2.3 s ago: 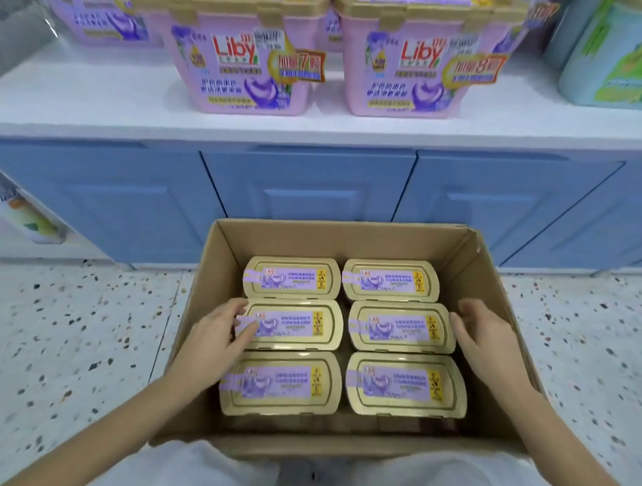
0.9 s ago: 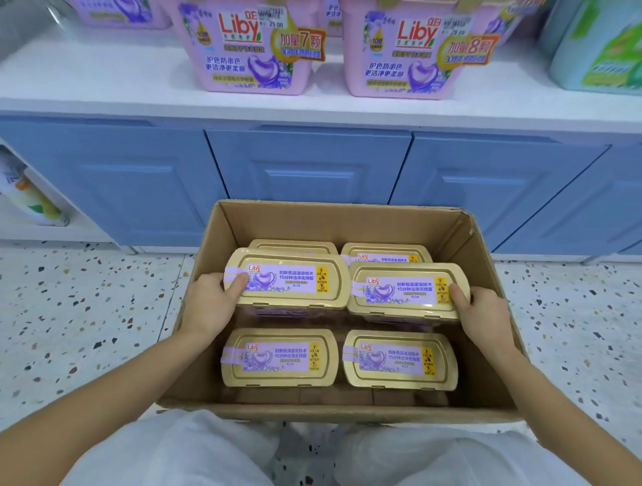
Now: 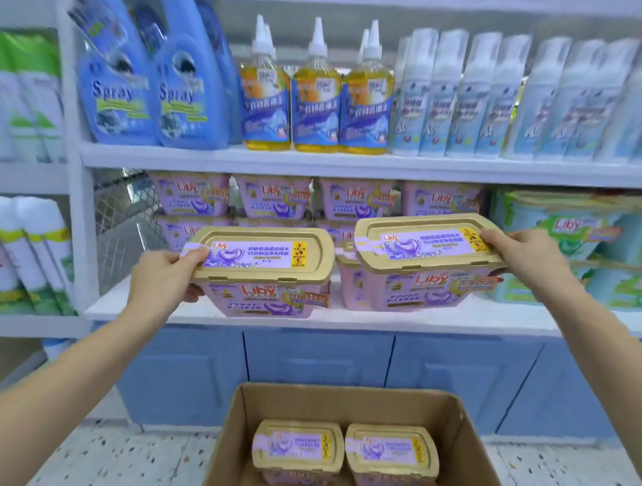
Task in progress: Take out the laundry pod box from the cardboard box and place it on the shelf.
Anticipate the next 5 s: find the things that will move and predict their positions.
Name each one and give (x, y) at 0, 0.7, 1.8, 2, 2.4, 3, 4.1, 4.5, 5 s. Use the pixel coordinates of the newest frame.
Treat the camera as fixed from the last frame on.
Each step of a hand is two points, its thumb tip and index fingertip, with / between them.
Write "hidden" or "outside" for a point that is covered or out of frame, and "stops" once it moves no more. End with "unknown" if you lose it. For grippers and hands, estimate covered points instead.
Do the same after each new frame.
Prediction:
pink laundry pod box with gold lid: (261, 271) (283, 222) (280, 224) (279, 225) (306, 221) (344, 216) (350, 214) stops
pink laundry pod box with gold lid: (426, 261) (399, 224) (400, 228) (401, 228) (423, 225) (452, 220) stops
pink laundry pod box with gold lid: (281, 280) (281, 280) (281, 280) (280, 281) (307, 274) (342, 264) stops
pink laundry pod box with gold lid: (356, 284) (356, 284) (356, 284) (386, 280) (407, 274) (436, 267) (444, 264) stops
left hand: (206, 243)/(206, 268) (240, 189)/(231, 209) (273, 295)/(258, 292) (272, 292)/(258, 293) (301, 285)/(288, 287) (332, 275)/(319, 278) (280, 344)/(271, 332) (282, 451)/(269, 425) (266, 442)/(253, 455)
right hand: (477, 225)/(490, 259) (435, 189)/(447, 212) (395, 301)/(416, 293) (392, 295)/(416, 289) (414, 286)/(432, 277) (443, 282)/(457, 268) (450, 367)/(457, 345) (423, 458)/(439, 443) (420, 447)/(431, 464)

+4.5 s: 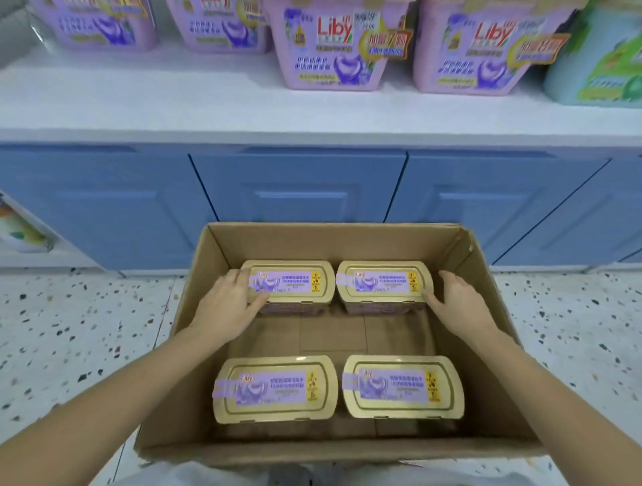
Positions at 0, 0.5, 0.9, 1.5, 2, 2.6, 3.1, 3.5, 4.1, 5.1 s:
pink laundry pod box with gold lid: (288, 286) (284, 286) (286, 286) (278, 244) (200, 103) (234, 81) (239, 81) (232, 68) stops
pink laundry pod box with gold lid: (384, 286) (384, 285) (387, 285) (414, 242) (486, 63) (416, 47) (412, 52) (415, 58) stops
left hand: (265, 289)/(250, 266) (252, 281)/(240, 292) (252, 282)/(253, 291) (223, 236)/(229, 252) (84, 50)/(104, 85) outside/(144, 39) outside/(152, 37) (126, 69)/(130, 73) (251, 367)/(236, 334) (238, 368)/(232, 380)
right hand: (422, 289)/(440, 275) (415, 279)/(424, 293) (418, 278)/(418, 296) (464, 231)/(461, 262) (570, 34)/(575, 69) outside/(489, 36) outside/(474, 40) (513, 49)/(503, 65) (437, 341)/(447, 328) (437, 367)/(453, 382)

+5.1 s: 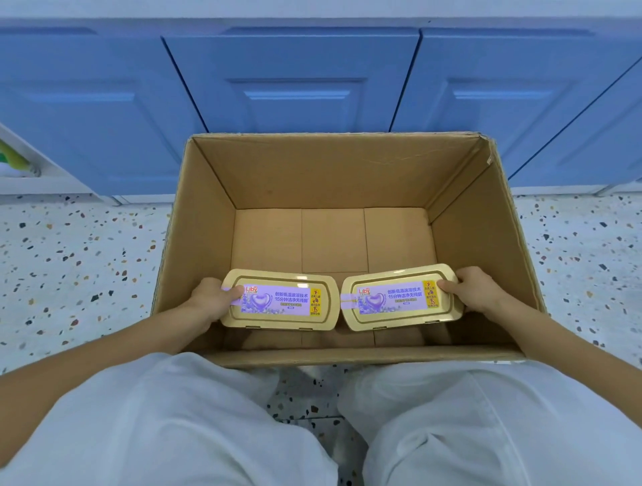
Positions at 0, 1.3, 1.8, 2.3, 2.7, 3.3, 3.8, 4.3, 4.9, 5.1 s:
pink laundry pod box with gold lid: (281, 301) outside outside outside outside outside outside outside outside outside
pink laundry pod box with gold lid: (401, 298) outside outside outside outside outside outside outside outside outside
left hand: (242, 285)/(236, 296) outside unknown
right hand: (437, 281)/(451, 293) outside unknown

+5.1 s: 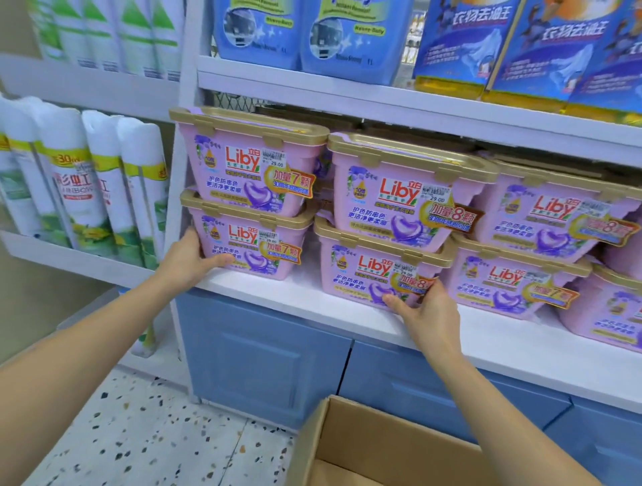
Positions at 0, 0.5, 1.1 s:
pink laundry pod box with gold lid: (246, 238) (253, 218) (261, 214)
pink laundry pod box with gold lid: (379, 270) (379, 250) (378, 246)
pink laundry pod box with gold lid: (251, 162) (267, 155) (268, 153)
left hand: (236, 257)/(213, 230) (246, 238)/(231, 220) (251, 235)/(238, 222)
right hand: (386, 292)/(412, 286) (384, 273)/(409, 267) (386, 269)/(405, 264)

